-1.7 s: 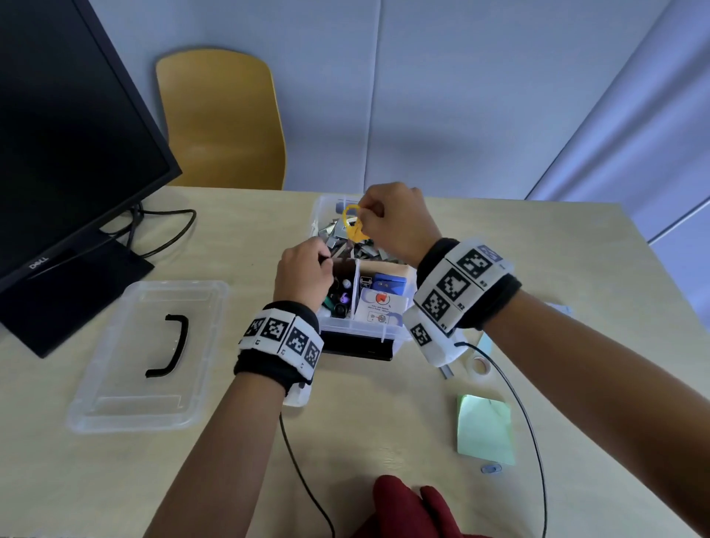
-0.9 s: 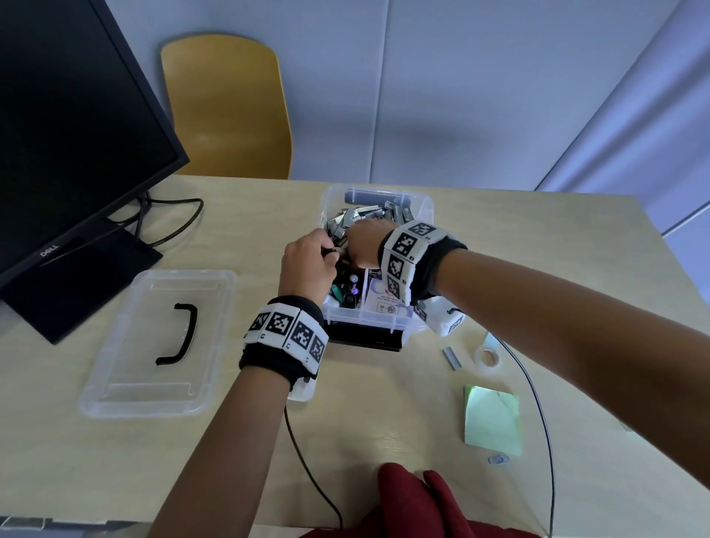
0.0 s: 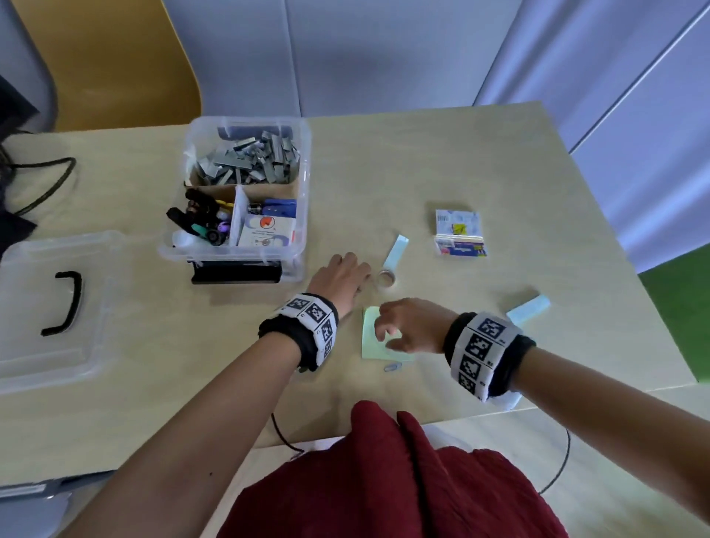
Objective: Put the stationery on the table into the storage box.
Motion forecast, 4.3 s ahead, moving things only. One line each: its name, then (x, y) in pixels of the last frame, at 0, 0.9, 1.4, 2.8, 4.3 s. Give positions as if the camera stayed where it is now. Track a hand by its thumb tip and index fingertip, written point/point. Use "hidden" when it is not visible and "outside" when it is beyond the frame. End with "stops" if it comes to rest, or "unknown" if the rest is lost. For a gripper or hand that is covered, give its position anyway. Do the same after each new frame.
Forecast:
strip of metal staples: (344, 276) (346, 263) (202, 144) hidden hidden
narrow light blue sticky note pad: (528, 308) (528, 308) (528, 308) (528, 308) (482, 303)
left hand: (353, 284)/(361, 274) (338, 261)/(337, 260) (192, 153)/(196, 146) (354, 180)/(366, 191) (386, 261)/(382, 261)
right hand: (389, 341)/(380, 338) (379, 286)/(374, 291) (269, 188)/(269, 194) (417, 234)/(409, 227) (485, 312)/(481, 294)

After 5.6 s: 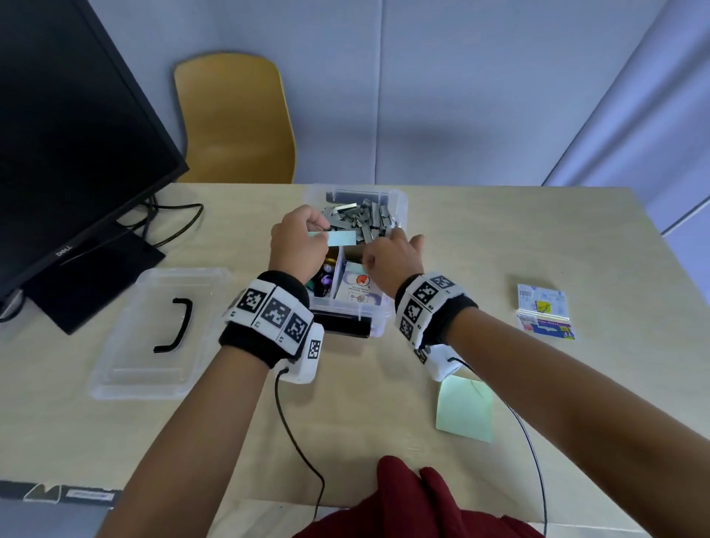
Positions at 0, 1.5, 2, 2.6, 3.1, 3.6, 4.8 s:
narrow light blue sticky note pad: (338, 237) (382, 263) (382, 263) hidden hidden hidden hidden
small roll of clear tape: (465, 351) (465, 351) (451, 348) (356, 259) (345, 260) (353, 257) (354, 256)
green sticky note pad: (465, 408) (465, 408) (465, 408) (465, 408) (465, 408) (465, 408) (455, 367)
left hand: (317, 235)/(330, 229) (359, 249)/(362, 249) (368, 259)/(371, 260) (315, 241)/(329, 238) (328, 255)/(335, 261) (333, 258)/(338, 261) (451, 352)/(428, 332)
right hand: (376, 251)/(366, 262) (444, 295)/(436, 297) (451, 356)/(443, 344) (357, 266)/(357, 251) (355, 257)/(351, 264) (380, 254)/(360, 256) (525, 342)/(529, 317)

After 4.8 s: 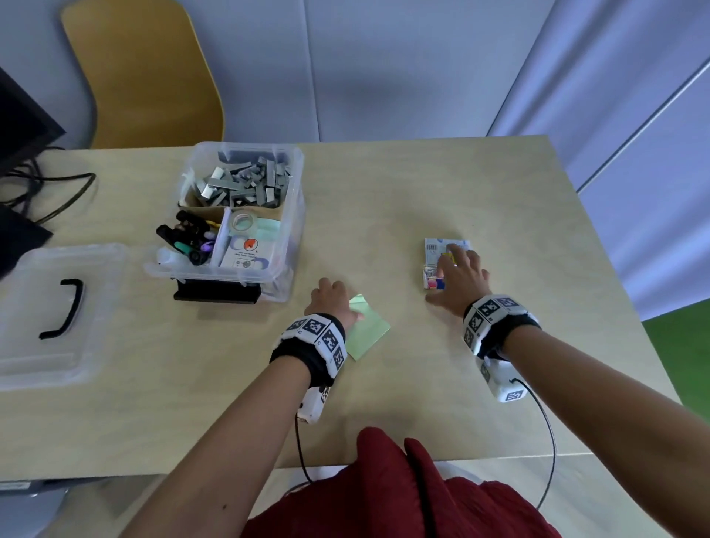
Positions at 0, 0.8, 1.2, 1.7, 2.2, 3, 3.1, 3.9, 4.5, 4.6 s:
packaged yellow sticky note pad: (445, 263) (379, 266) (332, 247) (229, 205) (251, 239) (260, 240) (260, 240) (251, 243) hidden hidden
green sticky note pad: (364, 327) (354, 326) (354, 326) (354, 326) (354, 326) (354, 326) (353, 325) (296, 220) (250, 239) (246, 239)
left hand: (359, 313)/(340, 294) (368, 285)/(347, 246) (329, 234)/(317, 233) (222, 191)/(196, 190) (236, 232)/(237, 213) (264, 242)/(248, 216) (259, 235)/(246, 213) (203, 214)/(220, 204) (181, 248)/(173, 217) (178, 238)/(167, 209)
right hand: (432, 297)/(438, 272) (390, 248)/(390, 256) (356, 219)/(345, 208) (246, 201)/(244, 186) (250, 225)/(256, 204) (322, 306)/(314, 283) (342, 329)/(325, 300) (302, 203)/(299, 185) (255, 221)/(231, 202) (249, 227)/(227, 203)

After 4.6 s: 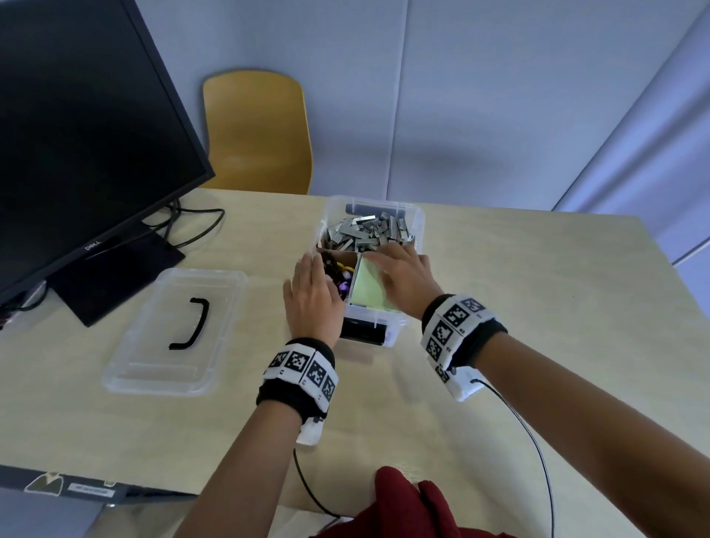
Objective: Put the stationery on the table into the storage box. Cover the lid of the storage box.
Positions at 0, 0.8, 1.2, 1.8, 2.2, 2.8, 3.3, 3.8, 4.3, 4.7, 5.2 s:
green sticky note pad: (375, 283) (359, 284) (369, 289) (384, 284) (380, 271) (374, 269) stops
clear plastic storage box: (366, 268) (385, 261) (410, 272) (410, 272) (410, 266) stops
clear plastic lid with black handle: (177, 329) (177, 329) (177, 329) (177, 329) (177, 329) (181, 329) (209, 317) (248, 268) (379, 236) (402, 246) (398, 246)
left hand: (322, 275)/(313, 249) (319, 234)/(300, 214) (344, 223)/(330, 220) (364, 276)/(375, 276) (365, 269)/(373, 263) (236, 339)/(211, 328) (244, 340)/(238, 317) (258, 316)/(266, 289) (343, 313)/(373, 293) (368, 244)/(359, 230) (358, 222)/(348, 225)
right hand: (382, 273)/(363, 249) (364, 285)/(370, 250) (364, 320)/(386, 259) (389, 291)/(394, 284) (390, 278)/(393, 260) (354, 289)/(362, 260) (357, 288)/(362, 260) (356, 284)/(361, 259) (456, 229)/(468, 206) (470, 249)/(481, 234) (465, 243)/(471, 238)

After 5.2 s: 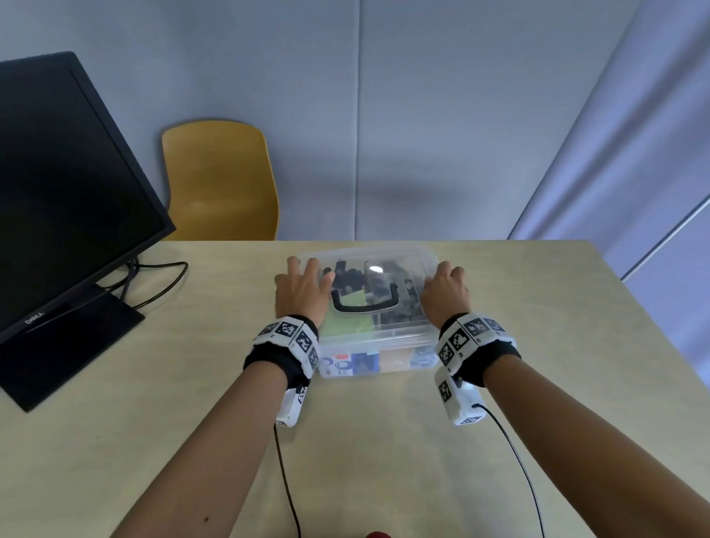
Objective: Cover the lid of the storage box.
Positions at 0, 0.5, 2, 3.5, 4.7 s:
clear plastic storage box: (375, 316) (375, 316) (375, 316) (375, 316) (424, 285)
clear plastic lid with black handle: (369, 292) (379, 293) (379, 288) (393, 272) (436, 271)
left hand: (327, 271)/(318, 274) (338, 269)/(331, 269) (316, 264)/(302, 249) (331, 297)/(310, 266) (412, 308)/(412, 281)
right hand: (434, 283)/(440, 278) (442, 282)/(444, 265) (365, 285)/(367, 259) (356, 263)/(356, 241) (461, 333)/(445, 286)

